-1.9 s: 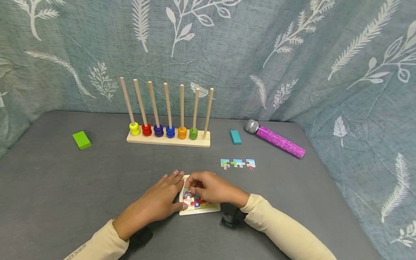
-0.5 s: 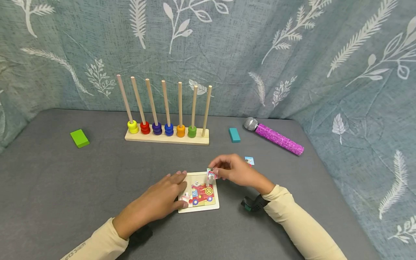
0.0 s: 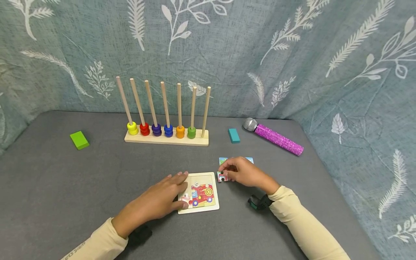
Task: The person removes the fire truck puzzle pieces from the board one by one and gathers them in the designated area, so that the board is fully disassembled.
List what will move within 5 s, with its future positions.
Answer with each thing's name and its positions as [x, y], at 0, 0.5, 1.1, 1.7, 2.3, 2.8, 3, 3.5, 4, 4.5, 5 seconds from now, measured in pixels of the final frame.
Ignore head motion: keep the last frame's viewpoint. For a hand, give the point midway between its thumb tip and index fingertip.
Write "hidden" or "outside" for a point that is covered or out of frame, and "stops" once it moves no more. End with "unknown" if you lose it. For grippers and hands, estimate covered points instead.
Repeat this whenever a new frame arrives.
red and blue truck body puzzle piece: [198, 191] [198, 191] [198, 191] [198, 191] [197, 192] [197, 192] [197, 191] [197, 191] [198, 190] [210, 180] [223, 176]
right hand: [213, 171] [216, 170] [200, 174] [189, 183] [189, 184] [187, 184] [186, 183] [188, 183] [188, 181] [201, 174] [212, 169]

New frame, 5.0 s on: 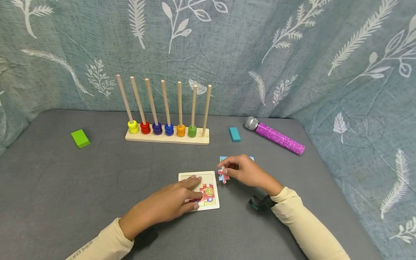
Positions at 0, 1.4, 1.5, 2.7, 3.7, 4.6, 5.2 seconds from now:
red and blue truck body puzzle piece: [224, 175] [238, 173] [239, 174] hidden [238, 172] stops
right hand: [213, 169] [229, 166] [229, 166] [208, 174] [199, 181] [197, 183] [199, 185]

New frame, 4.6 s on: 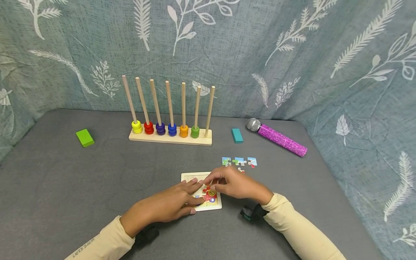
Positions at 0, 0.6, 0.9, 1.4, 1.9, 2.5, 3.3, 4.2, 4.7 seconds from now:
red puzzle piece with yellow hose reel: [211, 191] [211, 190] [211, 190] [213, 187] [228, 177] [242, 174] [254, 174] stops
left hand: [193, 203] [193, 203] [193, 203] [193, 203] [193, 203] [192, 204] [193, 203] [193, 205] [186, 196]
right hand: [200, 183] [202, 186] [202, 187] [205, 183] [218, 173] [231, 168] [243, 169] [245, 164] [232, 168]

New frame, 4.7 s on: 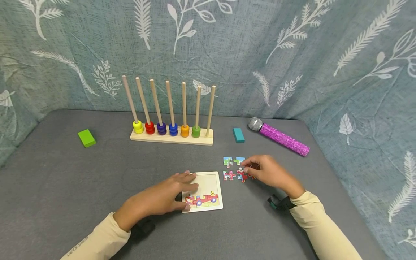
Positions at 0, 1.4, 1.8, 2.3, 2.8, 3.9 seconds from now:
right hand: [233, 168] [193, 194] [188, 195] [186, 197] [187, 196] [185, 194]

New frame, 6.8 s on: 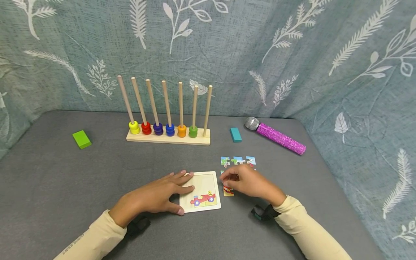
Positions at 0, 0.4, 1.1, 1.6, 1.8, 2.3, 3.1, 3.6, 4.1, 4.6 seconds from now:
edge puzzle piece with blue front wheel: [198, 201] [198, 201] [198, 201] [198, 201] [199, 201] [199, 201] [199, 201] [199, 204] [212, 193] [227, 189]
right hand: [214, 181] [205, 186] [196, 194] [196, 194] [196, 195] [194, 193] [193, 197] [193, 198] [205, 187] [219, 183]

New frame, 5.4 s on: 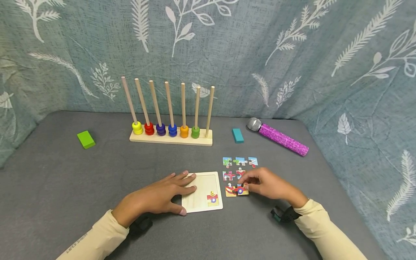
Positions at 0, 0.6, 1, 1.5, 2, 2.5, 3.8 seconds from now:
right hand: [233, 184] [235, 184] [235, 183] [226, 183] [211, 188] [207, 190] [206, 196]

